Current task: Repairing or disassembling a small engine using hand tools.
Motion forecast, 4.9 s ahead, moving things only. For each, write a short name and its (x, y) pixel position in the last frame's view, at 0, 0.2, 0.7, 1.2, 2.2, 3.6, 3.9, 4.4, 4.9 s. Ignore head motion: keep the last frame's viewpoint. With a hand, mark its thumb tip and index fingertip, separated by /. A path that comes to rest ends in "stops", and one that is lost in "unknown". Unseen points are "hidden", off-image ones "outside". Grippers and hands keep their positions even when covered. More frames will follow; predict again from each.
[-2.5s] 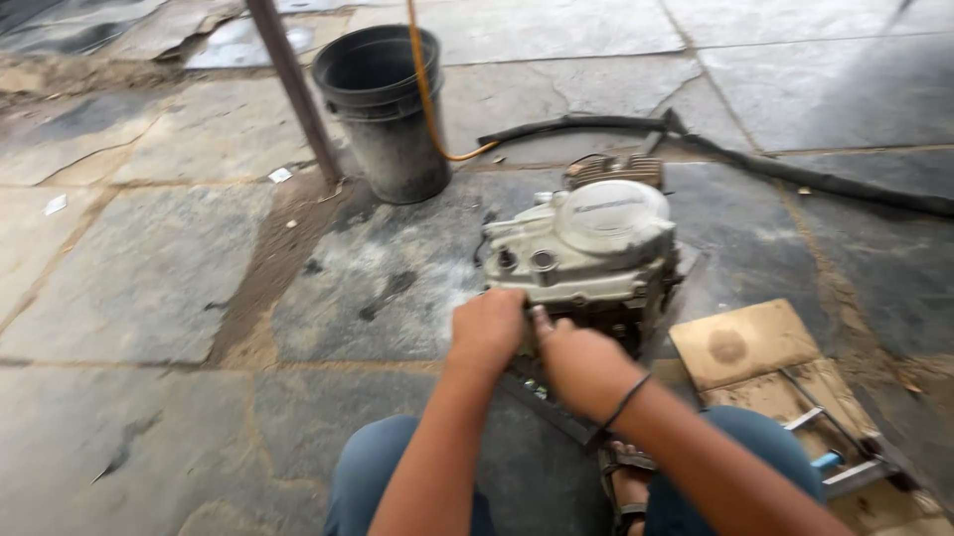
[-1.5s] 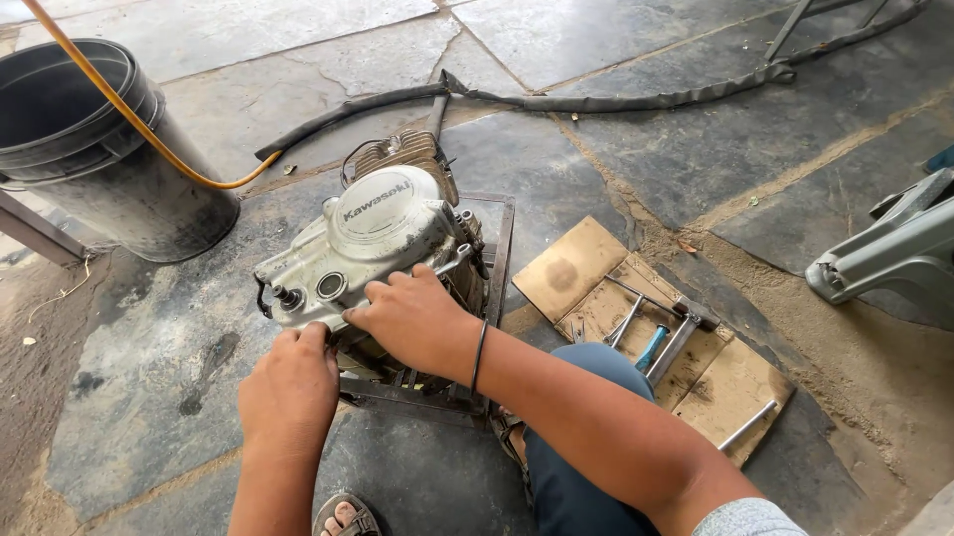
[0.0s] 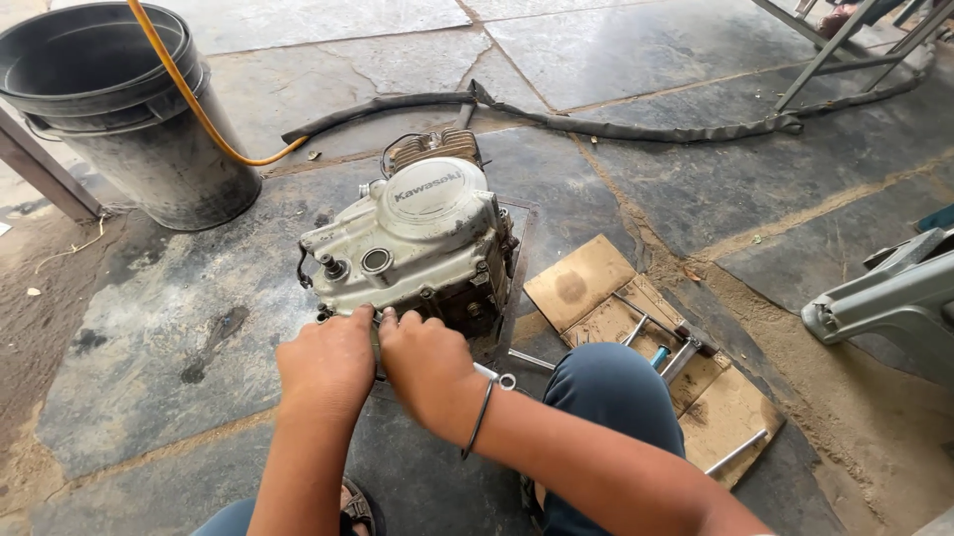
silver double-ended ring spanner: (444, 353) (452, 342) (448, 314) (439, 283) (441, 286) (444, 332) (449, 297) (453, 295) (459, 318)
left hand: (354, 335)/(365, 316) (365, 342)/(361, 316) (373, 356)/(356, 322) (380, 365)/(357, 319) (353, 352)/(358, 314) (356, 344)/(347, 305) (341, 347)/(343, 303) (349, 355)/(357, 298) (332, 360)/(367, 297)
right hand: (409, 356)/(395, 312) (415, 347)/(392, 308) (410, 323)/(403, 314) (412, 305)/(388, 303) (413, 303)/(385, 301) (397, 325)/(384, 306) (399, 311)/(383, 301) (404, 307)/(388, 297) (400, 319)/(395, 311)

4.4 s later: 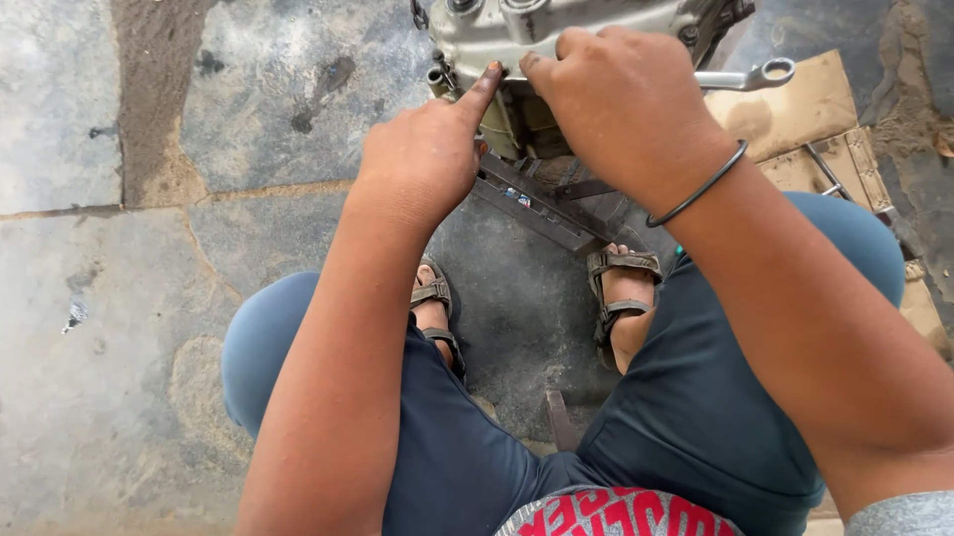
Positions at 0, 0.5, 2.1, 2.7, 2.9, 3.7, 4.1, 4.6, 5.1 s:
silver double-ended ring spanner: (648, 77) (645, 119) hidden (737, 92) (732, 92) (686, 147) (715, 96) (650, 151) (653, 155)
left hand: (474, 144)/(496, 63) (452, 146)/(509, 64) (474, 67)/(455, 77) (482, 70)/(455, 76) (478, 67)/(452, 74) (498, 63)/(475, 68) (500, 65)/(476, 61) (519, 79)/(490, 61) (508, 99)/(538, 66)
right hand: (566, 84)/(546, 64) (554, 104)/(550, 90) (718, 35)/(694, 43) (627, 61)/(617, 37) (624, 83)/(607, 64) (603, 113)/(593, 82) (623, 91)/(605, 68) (580, 125)/(565, 99) (600, 130)/(585, 80)

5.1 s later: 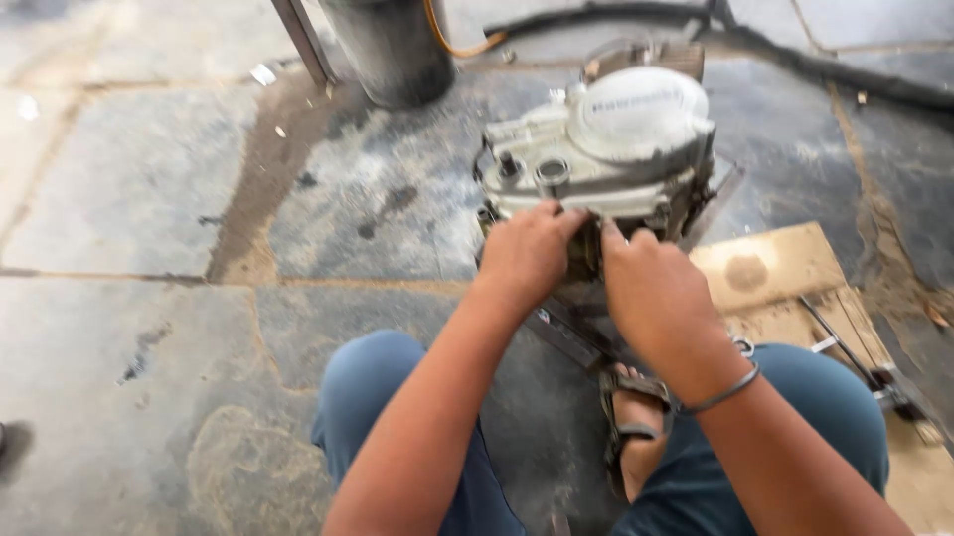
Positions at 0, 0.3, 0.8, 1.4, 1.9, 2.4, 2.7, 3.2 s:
silver double-ended ring spanner: (666, 286) (650, 292) (620, 303) (589, 301) (604, 293) (656, 147) (654, 195) (657, 196)
left hand: (555, 235)/(579, 215) (547, 238)/(571, 211) (553, 258)/(584, 221) (542, 205)/(547, 170) (534, 160)/(530, 135) (566, 204)/(575, 189) (547, 174)/(552, 159) (536, 168)/(536, 131)
right hand: (624, 264)/(614, 228) (617, 307)/(612, 222) (574, 246)/(571, 270) (554, 243)/(548, 242) (585, 264)/(555, 235) (622, 204)/(593, 183) (626, 189)/(605, 208) (606, 190)/(582, 204)

